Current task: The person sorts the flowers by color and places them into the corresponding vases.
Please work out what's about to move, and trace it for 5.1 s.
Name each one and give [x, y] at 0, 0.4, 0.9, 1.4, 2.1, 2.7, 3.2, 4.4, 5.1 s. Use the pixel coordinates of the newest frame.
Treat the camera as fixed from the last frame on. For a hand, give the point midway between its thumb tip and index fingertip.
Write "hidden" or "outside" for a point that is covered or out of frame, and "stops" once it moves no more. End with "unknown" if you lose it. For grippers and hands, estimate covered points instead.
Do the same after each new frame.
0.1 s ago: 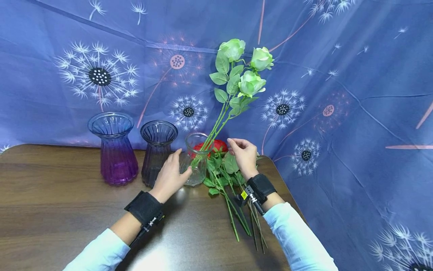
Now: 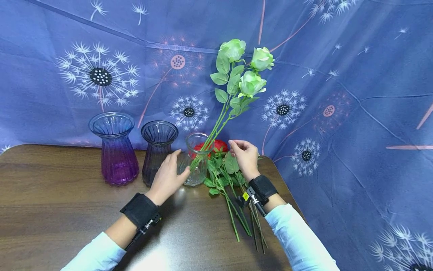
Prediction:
red rose: [228, 178] [228, 178] [228, 178] [228, 178] [227, 176] [227, 174] [239, 166] [265, 108] [224, 88]
left hand: [187, 159] [178, 160] [162, 156] [156, 151] [160, 146] stops
right hand: [234, 141] [235, 148] [236, 163] [234, 172] [231, 176] [230, 174] [245, 164] [270, 107] [230, 87]

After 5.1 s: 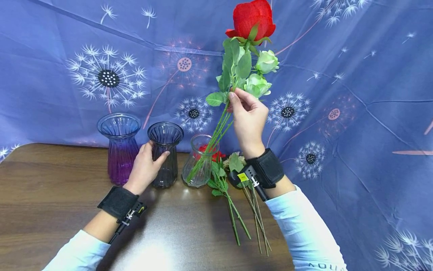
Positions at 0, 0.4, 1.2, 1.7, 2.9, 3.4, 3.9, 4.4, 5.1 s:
red rose: [232, 92] [226, 73] [202, 77] [196, 93] [180, 116] [177, 122] [176, 122] [176, 130] [175, 131]
right hand: [236, 90] [231, 70] [203, 77] [198, 91] [182, 117] [179, 123] [177, 123] [177, 131] [179, 133]

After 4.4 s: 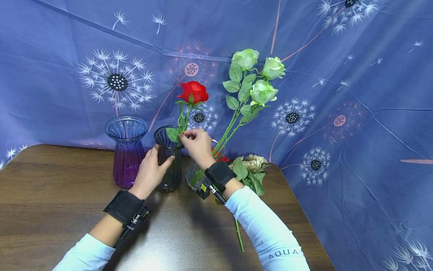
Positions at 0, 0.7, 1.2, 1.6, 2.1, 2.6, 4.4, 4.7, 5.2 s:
red rose: [229, 193] [229, 193] [229, 193] [229, 193] [229, 193] [228, 190] [262, 169] [277, 163] [281, 141]
right hand: [184, 135] [186, 136] [207, 137] [227, 146] [236, 173] [232, 190] [266, 169] [283, 162] [286, 137]

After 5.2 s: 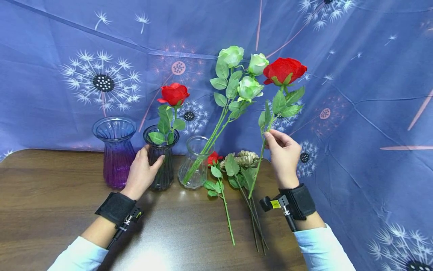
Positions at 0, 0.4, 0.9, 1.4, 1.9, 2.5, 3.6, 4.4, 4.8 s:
red rose: [266, 134] [248, 116] [227, 105] [211, 91] [198, 76] [187, 79] [178, 118] [173, 128] [173, 127]
right hand: [272, 131] [254, 114] [232, 101] [216, 87] [202, 74] [190, 78] [181, 117] [175, 125] [175, 125]

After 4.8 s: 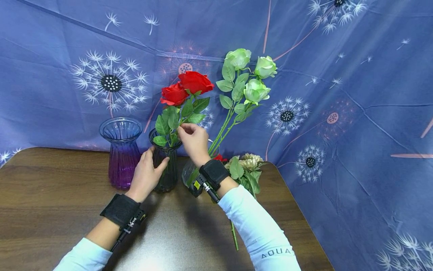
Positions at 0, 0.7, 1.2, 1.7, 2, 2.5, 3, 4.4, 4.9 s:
red rose: [232, 224] [232, 224] [232, 224] [232, 224] [232, 224] [232, 224] [232, 224] [227, 190] [229, 190]
right hand: [181, 126] [181, 132] [182, 135] [190, 137] [203, 137] [229, 145] [232, 171] [228, 190] [230, 189]

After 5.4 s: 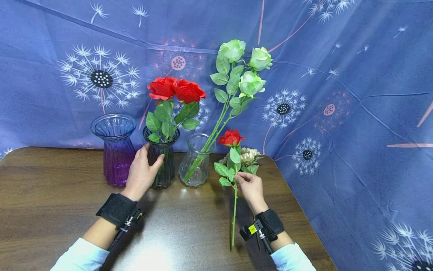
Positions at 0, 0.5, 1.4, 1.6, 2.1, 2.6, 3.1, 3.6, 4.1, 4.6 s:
red rose: [235, 181] [249, 166] [226, 114] [216, 101] [196, 76] [184, 74] [181, 86] [174, 103] [169, 115] [166, 122]
right hand: [240, 176] [255, 161] [232, 110] [223, 98] [203, 71] [190, 71] [188, 83] [181, 101] [175, 114] [173, 121]

